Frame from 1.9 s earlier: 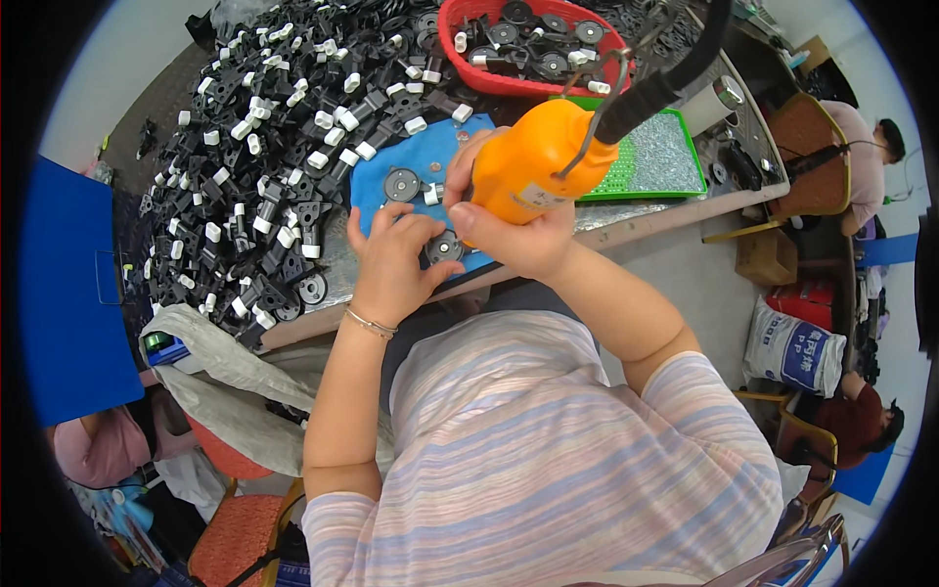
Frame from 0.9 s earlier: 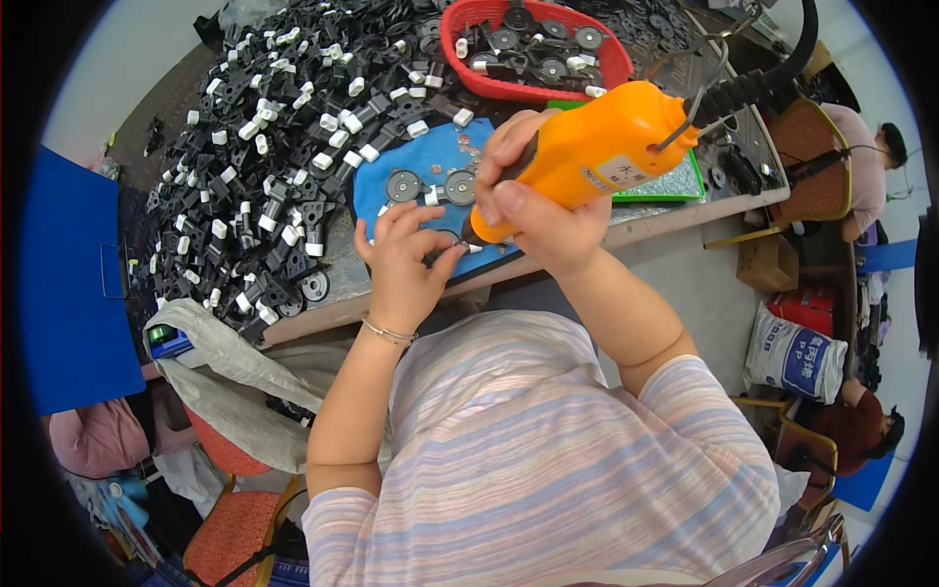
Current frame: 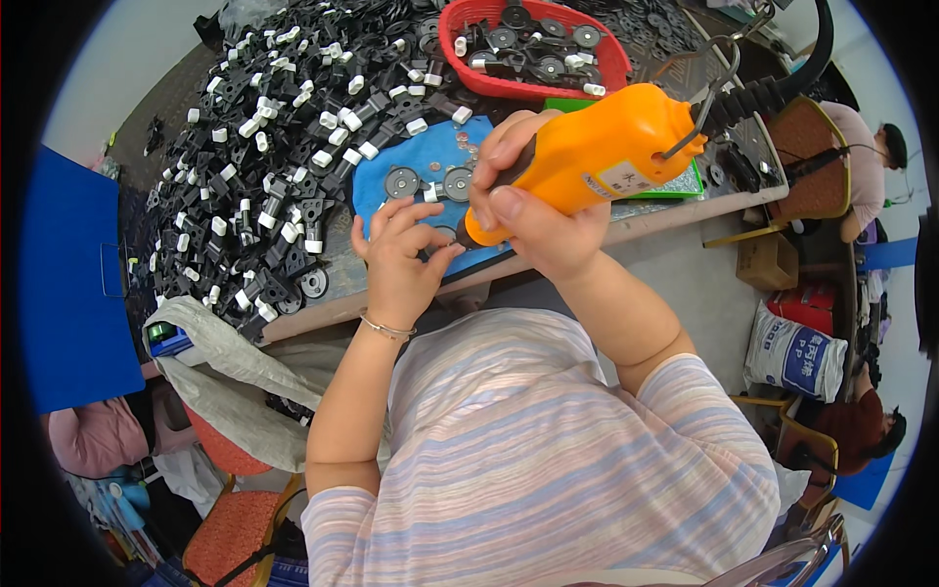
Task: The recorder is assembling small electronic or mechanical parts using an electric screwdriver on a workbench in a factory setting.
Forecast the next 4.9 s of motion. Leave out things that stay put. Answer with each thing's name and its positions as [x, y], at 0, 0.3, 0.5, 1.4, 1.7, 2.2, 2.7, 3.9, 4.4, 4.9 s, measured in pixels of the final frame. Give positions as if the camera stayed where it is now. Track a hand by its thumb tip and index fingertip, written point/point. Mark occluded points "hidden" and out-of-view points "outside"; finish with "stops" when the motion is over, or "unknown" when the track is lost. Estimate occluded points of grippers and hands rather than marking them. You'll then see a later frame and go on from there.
orange electric screwdriver: [584, 158] [561, 157] [530, 153] [666, 111] [701, 117] [684, 118] [667, 107] [535, 156] [685, 119] [664, 126]
left hand: [457, 252]/[445, 250] [462, 257]/[444, 223] [453, 267]/[436, 226] [460, 257]/[434, 231] [481, 257]/[443, 231] [461, 261]/[443, 223] [468, 267]/[443, 226] [466, 261]/[460, 209] [465, 269]/[450, 226] [462, 270]/[448, 227]
right hand: [491, 201]/[497, 152] [473, 195]/[484, 152] [450, 194]/[460, 156] [602, 130]/[603, 89] [644, 120]/[672, 81] [634, 113]/[647, 89] [619, 100]/[629, 86] [458, 217]/[463, 168] [607, 131]/[611, 90] [608, 128]/[623, 105]

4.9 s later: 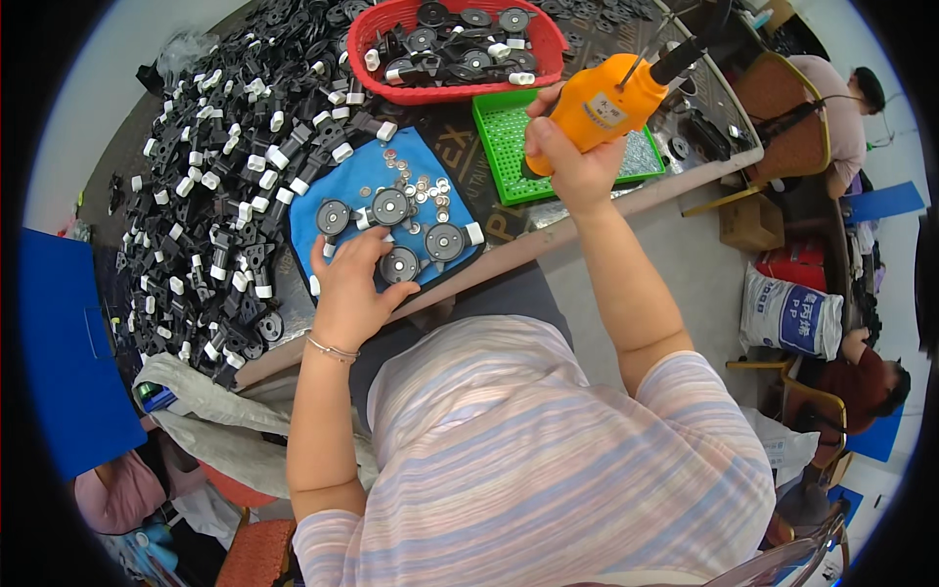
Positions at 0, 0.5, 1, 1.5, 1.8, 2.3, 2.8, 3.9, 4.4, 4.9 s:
orange electric screwdriver: [599, 109] [627, 115] [424, 199] [383, 194] [593, 147] [605, 169] [602, 163] [622, 125] [640, 124] [386, 183]
black pulley assembly with white tip: hidden hidden hidden hidden [326, 282] [326, 282] [326, 282] [358, 271] stops
left hand: [411, 292]/[389, 251] [412, 290]/[391, 249] [414, 277]/[395, 240] [414, 278]/[392, 233] [403, 314]/[341, 237] [390, 290]/[353, 192] [361, 308]/[290, 211] [379, 288]/[346, 260] [386, 287]/[351, 257] [393, 281]/[357, 253]
right hand: [533, 123]/[547, 93] [551, 132]/[555, 90] [353, 282]/[345, 239] [348, 289]/[327, 231] [567, 217]/[517, 139] [567, 217]/[548, 162] [551, 207]/[549, 155] [557, 130]/[577, 102] [571, 127]/[586, 90] [328, 257]/[316, 210]

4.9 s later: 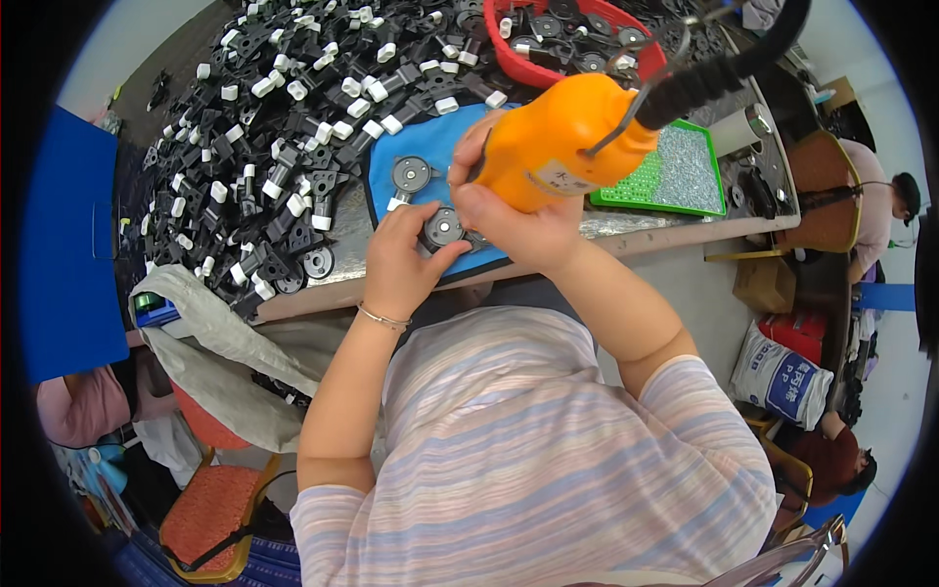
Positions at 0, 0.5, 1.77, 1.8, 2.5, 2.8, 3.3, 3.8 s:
orange electric screwdriver: [558, 144] [504, 122] [708, 121] [708, 119] [604, 156] [516, 146] [465, 151] [706, 184]
left hand: [464, 247]/[435, 208] [466, 247]/[439, 209] [456, 246]/[430, 211] [456, 246]/[430, 212] [462, 244]/[436, 211] [459, 240]/[437, 216] [456, 233]/[439, 210] [455, 239]/[434, 182]
right hand: [463, 196]/[472, 144] [435, 200]/[433, 143] [660, 105]/[676, 92] [660, 105]/[676, 92] [493, 197]/[503, 136] [427, 205]/[428, 152] [394, 223]/[396, 158] [654, 216]/[654, 153]

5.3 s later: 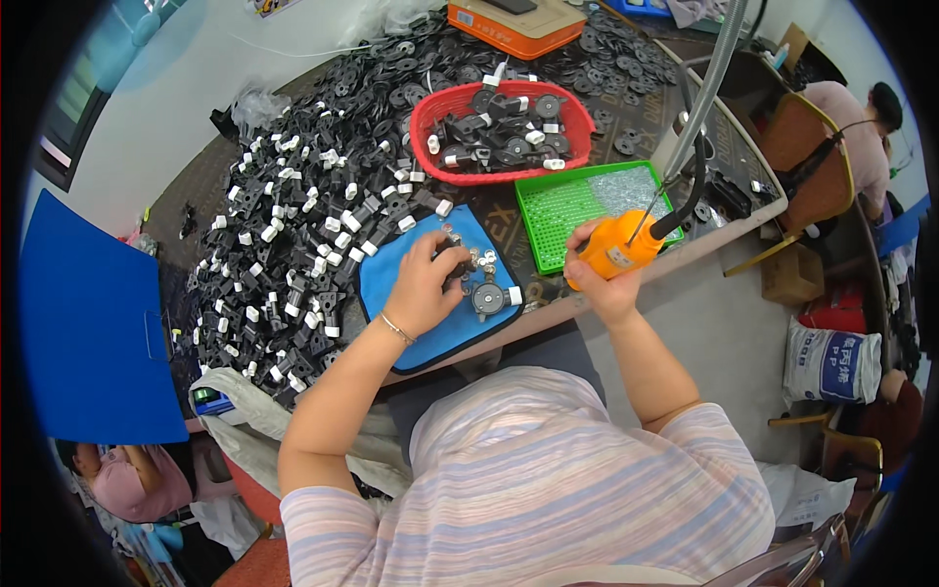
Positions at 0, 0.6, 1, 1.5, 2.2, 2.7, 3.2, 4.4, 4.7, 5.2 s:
orange electric screwdriver: [616, 248] [611, 255] [610, 247] [595, 237] [604, 221] [608, 218] [600, 228] [553, 191] [577, 185] [606, 162]
black pulley assembly with white tip: [455, 261] [448, 234] hidden hidden hidden hidden hidden hidden hidden hidden
black pulley assembly with white tip: [489, 299] [489, 299] [489, 299] [484, 127] hidden hidden hidden hidden hidden hidden
left hand: [455, 284]/[467, 260] [455, 244]/[449, 205] [501, 230]/[491, 199] [465, 169]/[468, 115] [304, 236]/[273, 208] [305, 207]/[268, 156] [288, 211]/[276, 167] [359, 277]/[366, 250] [432, 339]/[430, 283] [425, 348]/[404, 301]
right hand: [567, 267]/[583, 231] [561, 276]/[578, 239] [561, 268]/[579, 230] [550, 263]/[566, 224] [561, 243]/[573, 210] [566, 236]/[578, 204] [561, 244]/[577, 210] [527, 233]/[542, 193] [533, 220]/[550, 184] [471, 298]/[453, 288]

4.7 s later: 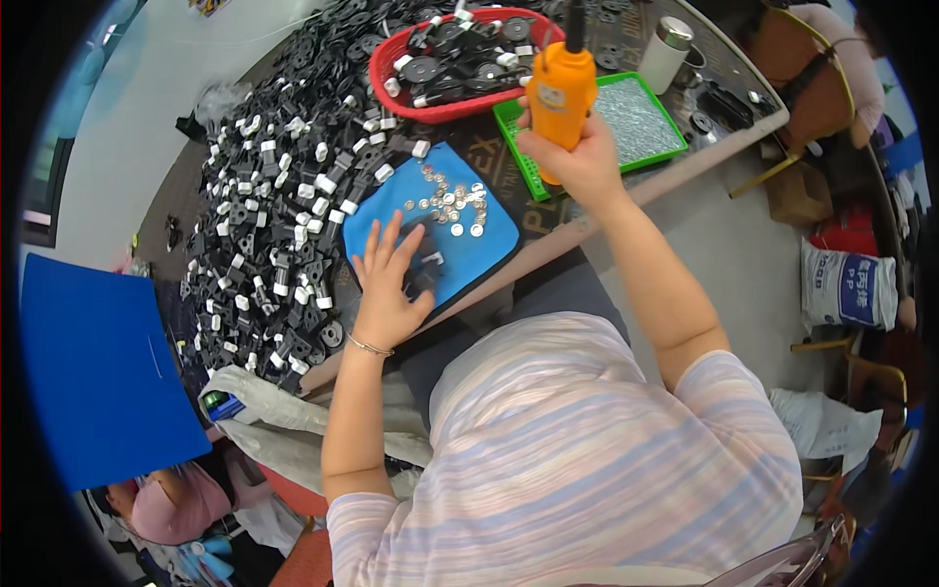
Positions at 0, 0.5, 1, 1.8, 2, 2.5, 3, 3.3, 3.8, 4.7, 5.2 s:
orange electric screwdriver: [560, 100] [468, 68] stops
black triangular bracket with white tip: [423, 279] [434, 288] [434, 288] [433, 272] [420, 273] [454, 255] [447, 271] [448, 270] [448, 272] [449, 270] [452, 260]
black triangular bracket with white tip: hidden [425, 235] [401, 219] stops
black triangular bracket with white tip: hidden [392, 269] [392, 276] [360, 264] stops
black triangular bracket with white tip: hidden hidden hidden [299, 279] [374, 279] hidden hidden hidden hidden hidden hidden
left hand: [430, 292]/[418, 232] [425, 303]/[394, 256] [412, 287]/[386, 264] [336, 288]/[319, 291] [380, 302]/[358, 290] [463, 279]/[439, 270] stops
right hand: [517, 140]/[530, 100] [463, 240]/[442, 231] [418, 234]/[410, 218] [446, 285]/[433, 259] [426, 294]/[408, 263] [473, 233]/[469, 221] [463, 258]/[461, 249] [459, 258]/[457, 244] [467, 264]/[462, 250] [468, 261]/[467, 250] [438, 227]/[440, 224]

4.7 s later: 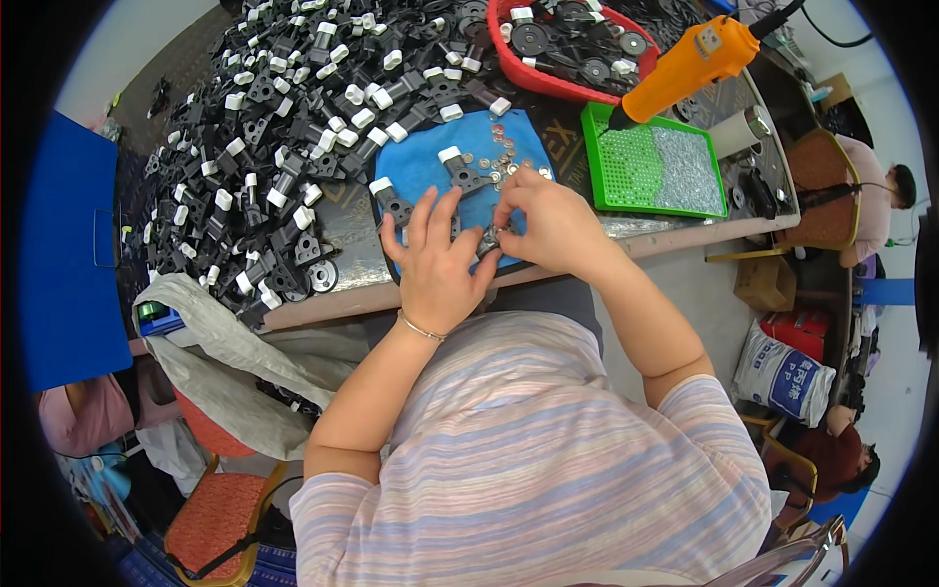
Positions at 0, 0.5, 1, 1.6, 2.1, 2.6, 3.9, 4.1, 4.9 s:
left hand: [491, 254]/[478, 239] [495, 253]/[478, 238] [495, 253]/[478, 238] [495, 253]/[478, 238] [484, 255]/[435, 204] [466, 253]/[398, 205] [486, 257]/[473, 253] [486, 257]/[473, 244] [399, 235]/[378, 177]
right hand: [509, 239]/[511, 227] [491, 193]/[492, 190] [468, 175]/[474, 166] [473, 178]/[468, 161] [470, 179]/[467, 163] [450, 228]/[446, 207] [506, 232]/[504, 217] [520, 197]/[519, 183] [433, 193]/[440, 178]

